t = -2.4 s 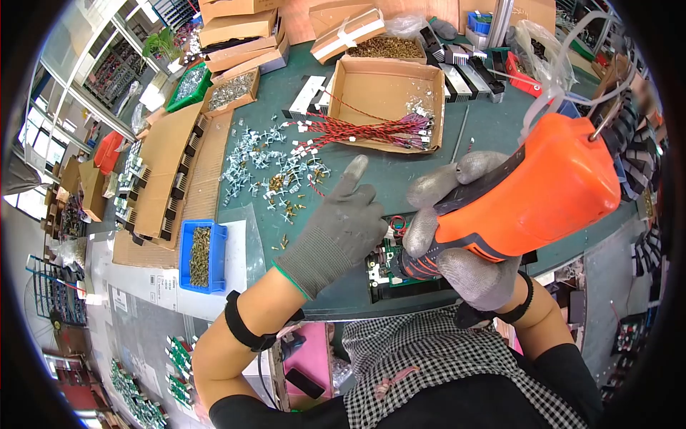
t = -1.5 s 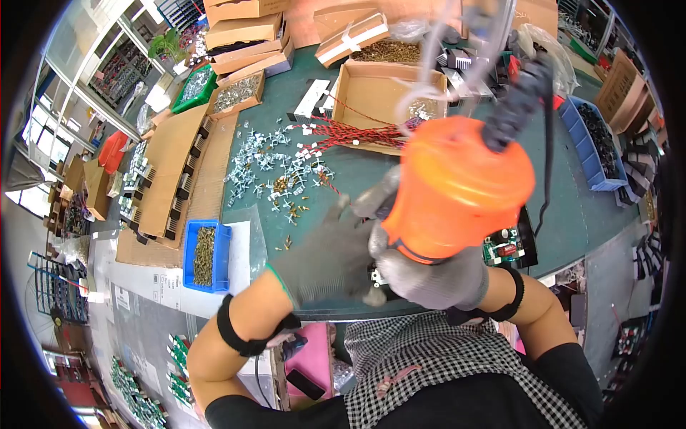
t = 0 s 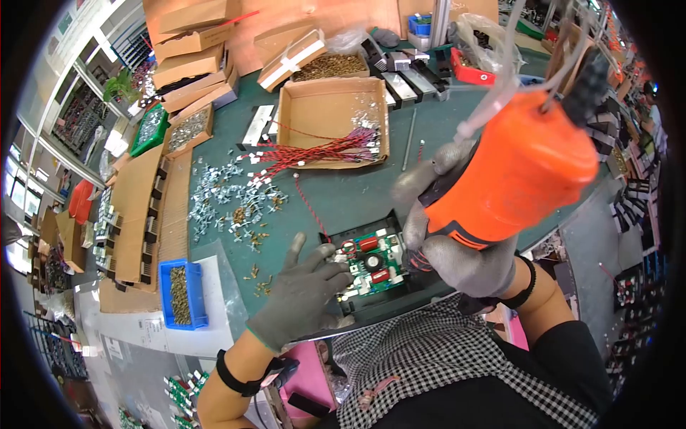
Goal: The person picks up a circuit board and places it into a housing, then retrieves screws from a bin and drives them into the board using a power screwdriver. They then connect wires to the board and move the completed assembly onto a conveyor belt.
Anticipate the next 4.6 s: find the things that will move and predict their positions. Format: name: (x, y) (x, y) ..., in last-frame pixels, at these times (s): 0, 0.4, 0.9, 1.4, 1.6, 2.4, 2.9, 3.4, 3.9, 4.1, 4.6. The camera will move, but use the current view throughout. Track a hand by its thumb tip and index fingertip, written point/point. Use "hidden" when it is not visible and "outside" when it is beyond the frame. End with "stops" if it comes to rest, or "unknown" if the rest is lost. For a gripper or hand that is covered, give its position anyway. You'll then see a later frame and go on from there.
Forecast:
orange power screwdriver: (504, 188) (496, 195) (479, 192) (547, 173) (544, 173) (540, 170) (563, 170) (575, 162) (577, 162) (576, 164) (561, 129)
left hand: (347, 319)/(349, 280) (348, 320)/(349, 280) (351, 320)/(351, 278) (449, 293)/(446, 230) (447, 285)/(443, 237) (445, 281)/(442, 238) (446, 281)/(446, 239) stops
right hand: (411, 236)/(421, 165) (432, 230)/(437, 177) (417, 235)/(430, 179) (489, 198)/(512, 146) (483, 210)/(502, 160) (480, 209)/(500, 157) (503, 195)/(527, 142) (534, 182)/(555, 136) (540, 183)/(552, 138) (537, 187)/(550, 144) (523, 147)/(532, 115)

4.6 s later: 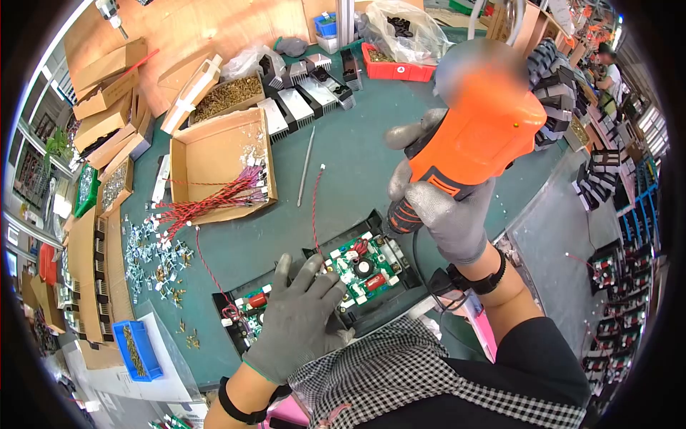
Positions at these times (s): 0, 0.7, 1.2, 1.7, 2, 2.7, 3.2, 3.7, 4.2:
orange power screwdriver: (469, 145) (465, 189) (481, 161) (475, 158) (473, 155) (297, 208) (390, 153) (349, 182) (324, 194)
left hand: (351, 332)/(340, 289) (349, 333)/(339, 288) (351, 334)/(339, 288) (347, 335)/(339, 290) (351, 333)/(338, 291) (354, 333)/(343, 286) (332, 362)/(310, 318) (263, 373)/(242, 334) (268, 368)/(242, 330)
right hand: (402, 184)/(412, 135) (382, 213)/(385, 167) (414, 198)/(431, 117) (399, 192)/(412, 128) (366, 221)/(379, 130) (272, 261)/(258, 199) (265, 270)/(232, 198) (241, 280)/(198, 212) (233, 278)/(211, 211)

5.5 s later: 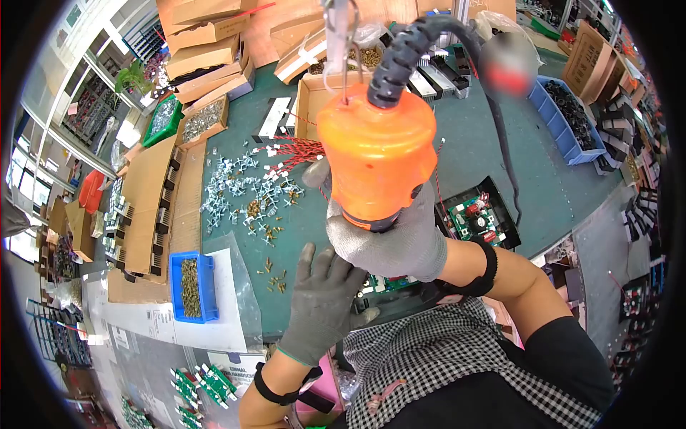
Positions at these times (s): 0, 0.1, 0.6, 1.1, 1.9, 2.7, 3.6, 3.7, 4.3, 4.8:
orange power screwdriver: (377, 161) (374, 156) (304, 181) (302, 177) (421, 64) stops
black housing with wired circuit board: (386, 284) (386, 284) (386, 284) (386, 284) (415, 282) (617, 318) (635, 305) stops
black housing with wired circuit board: (479, 218) (479, 218) (479, 218) (479, 218) (466, 236) (635, 302) (644, 290) (644, 290) (644, 290) hidden
stack of black housings: (641, 214) (641, 214) (641, 214) (641, 214) (641, 214) (641, 214) (641, 214) (641, 214) (623, 221) (642, 217)
left hand: (373, 311)/(363, 269) (373, 309)/(362, 267) (377, 314)/(364, 268) (379, 311)/(362, 274) (417, 246)/(434, 237) (628, 309)/(632, 307) (575, 254)/(585, 244) (575, 253)/(585, 241) (621, 222)/(630, 210) (645, 201)/(650, 196)
right hand: (324, 222)/(335, 157) (320, 221)/(334, 156) (302, 237)/(307, 159) (303, 231)/(309, 162) (508, 229)/(500, 214) unknown

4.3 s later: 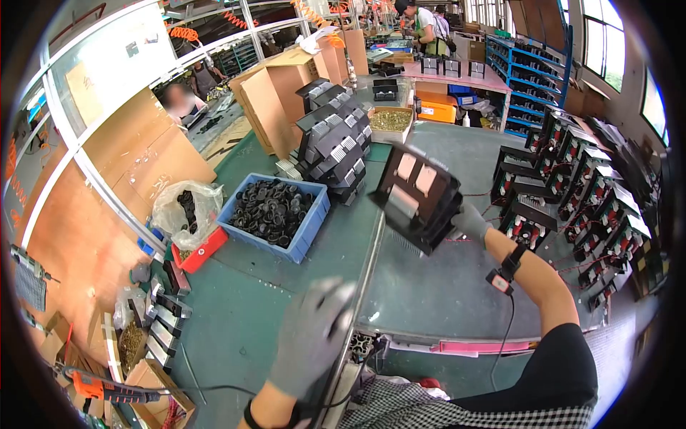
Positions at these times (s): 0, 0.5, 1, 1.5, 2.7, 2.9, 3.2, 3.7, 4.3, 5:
stack of black housings: (420, 201) (398, 230) hidden hidden (381, 310) stops
black metal housing: hidden (386, 295) outside outside stops
left hand: (349, 315)/(350, 285) (333, 284)/(334, 264) outside unknown
right hand: (452, 220)/(446, 218) (423, 230)/(412, 198) outside/(230, 423) outside outside outside outside outside outside unknown

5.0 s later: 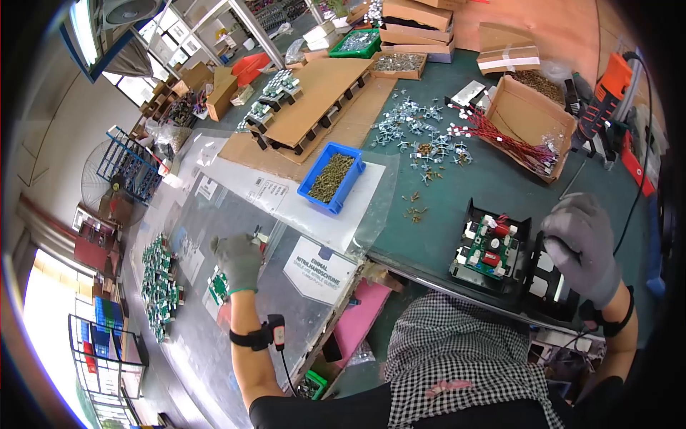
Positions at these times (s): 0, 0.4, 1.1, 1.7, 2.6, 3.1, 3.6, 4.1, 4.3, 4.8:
orange power screwdriver: (602, 99) (602, 99) (602, 99) (602, 99) (609, 116) hidden hidden hidden hidden hidden
green circuit board: (255, 245) (467, 278) (569, 309) (560, 274) (554, 279) stops
left hand: (257, 239)/(249, 245) (445, 258)/(438, 257) (568, 314)/(581, 287) (567, 219)/(545, 168) (440, 177)/(434, 170) (552, 256)/(577, 232) (564, 268)/(588, 237) (572, 281)/(580, 242) (560, 300)/(564, 239) (561, 301)/(564, 244)
right hand: (554, 241)/(552, 228) (520, 299)/(507, 279) (567, 346)/(573, 336) (565, 306)/(572, 297) (594, 113)/(602, 101) unknown

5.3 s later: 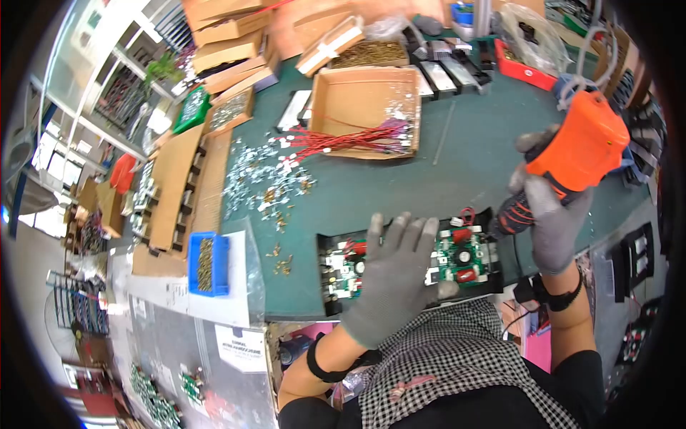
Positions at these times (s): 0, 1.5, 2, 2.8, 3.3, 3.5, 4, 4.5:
orange power screwdriver: (565, 161) (578, 147) (594, 168) (521, 147) (495, 155) (505, 156) (496, 151) (505, 134)
left hand: (450, 280)/(429, 220) (320, 190)/(317, 180) (411, 260)/(408, 219) (443, 306)/(442, 281) (440, 306)/(441, 278) (441, 309)/(444, 280) (365, 254)/(363, 237) (306, 188)/(303, 185)
right hand: (531, 177)/(543, 127) (558, 181)/(546, 63) (555, 203)/(562, 74) (455, 181)/(479, 125) (440, 188)/(448, 130) (450, 188)/(461, 132) (443, 189)/(449, 130) (428, 178)/(463, 87)

